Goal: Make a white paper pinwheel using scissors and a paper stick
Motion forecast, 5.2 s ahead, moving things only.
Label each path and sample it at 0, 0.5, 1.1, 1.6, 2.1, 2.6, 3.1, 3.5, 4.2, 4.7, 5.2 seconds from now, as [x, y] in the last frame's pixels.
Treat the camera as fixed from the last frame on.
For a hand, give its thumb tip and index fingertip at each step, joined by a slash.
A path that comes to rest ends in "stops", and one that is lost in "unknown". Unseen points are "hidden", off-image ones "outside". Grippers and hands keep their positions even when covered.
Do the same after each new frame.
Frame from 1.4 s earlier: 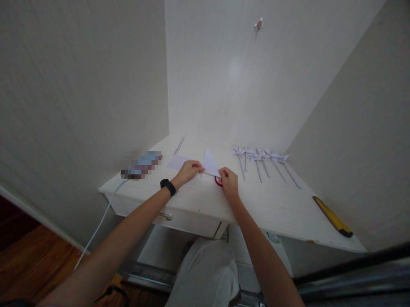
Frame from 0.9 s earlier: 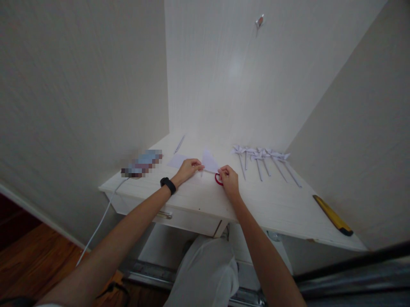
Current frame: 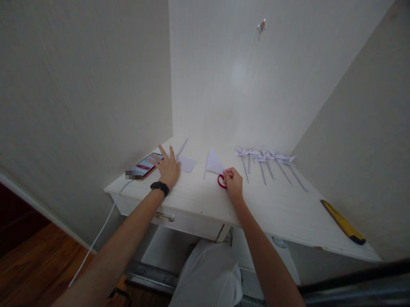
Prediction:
creased white paper square: [214, 164] [214, 165] [210, 167] [209, 170] [207, 166] [208, 169] [207, 171] [208, 173] [208, 173] [210, 170] [211, 168]
left hand: [182, 163]/[171, 147] [184, 159]/[179, 144] [211, 166]/[211, 162] [211, 169]/[209, 167] [210, 166]/[207, 165] [211, 168]/[209, 166] [211, 168]/[210, 167] [211, 168]/[210, 168] [210, 166]/[209, 167] [212, 168]/[212, 168] [212, 169]/[212, 169]

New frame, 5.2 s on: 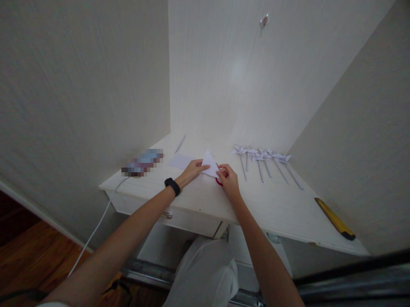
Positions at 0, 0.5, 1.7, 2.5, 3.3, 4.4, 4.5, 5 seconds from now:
creased white paper square: [209, 165] [211, 164] [208, 169] [212, 167] [207, 158] [203, 147] [203, 146] [207, 145]
red-handled scissors: [220, 177] [220, 177] [220, 177] [220, 177] [227, 168] [228, 169] [226, 169] [221, 170]
left hand: [211, 167]/[211, 167] [211, 166]/[203, 170] [208, 168]/[212, 160] [207, 163]/[205, 163] [200, 155]/[198, 162] [196, 151]/[195, 156] [196, 151]/[194, 157] [196, 150]/[194, 161]
right hand: [218, 171]/[218, 168] [218, 171]/[223, 162] [217, 171]/[215, 165] [229, 167]/[228, 166] [227, 170]/[230, 167] [223, 167]/[223, 165] [222, 167]/[222, 166] [219, 169]/[215, 170]

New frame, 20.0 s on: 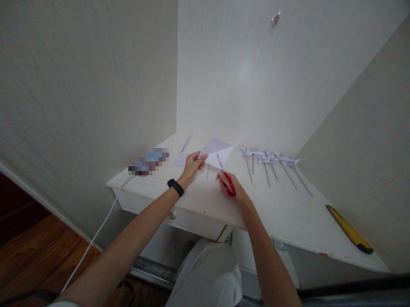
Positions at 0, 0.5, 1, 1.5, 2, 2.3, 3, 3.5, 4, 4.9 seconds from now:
creased white paper square: [216, 151] [216, 151] [216, 151] [216, 152] [216, 152] [215, 151] [213, 150] [213, 149] [221, 164] [216, 163]
red-handled scissors: [224, 173] [224, 173] [224, 173] [225, 173] [224, 174] [223, 173] [223, 174] [233, 171] [236, 171] [238, 172]
left hand: [208, 155]/[204, 161] [208, 155]/[204, 161] [208, 155]/[204, 162] [208, 155]/[204, 161] [208, 156]/[205, 161] [207, 155]/[204, 161] [205, 154]/[202, 160] [209, 158]/[207, 162] [216, 168]/[214, 171] [212, 163]/[207, 168]
right hand: [219, 172]/[217, 179] [219, 172]/[218, 182] [219, 172]/[220, 184] [220, 172]/[220, 184] [219, 172]/[220, 184] [218, 172]/[218, 182] [219, 173]/[218, 181] [227, 168]/[228, 173] [227, 171]/[234, 170] [233, 167]/[232, 174]

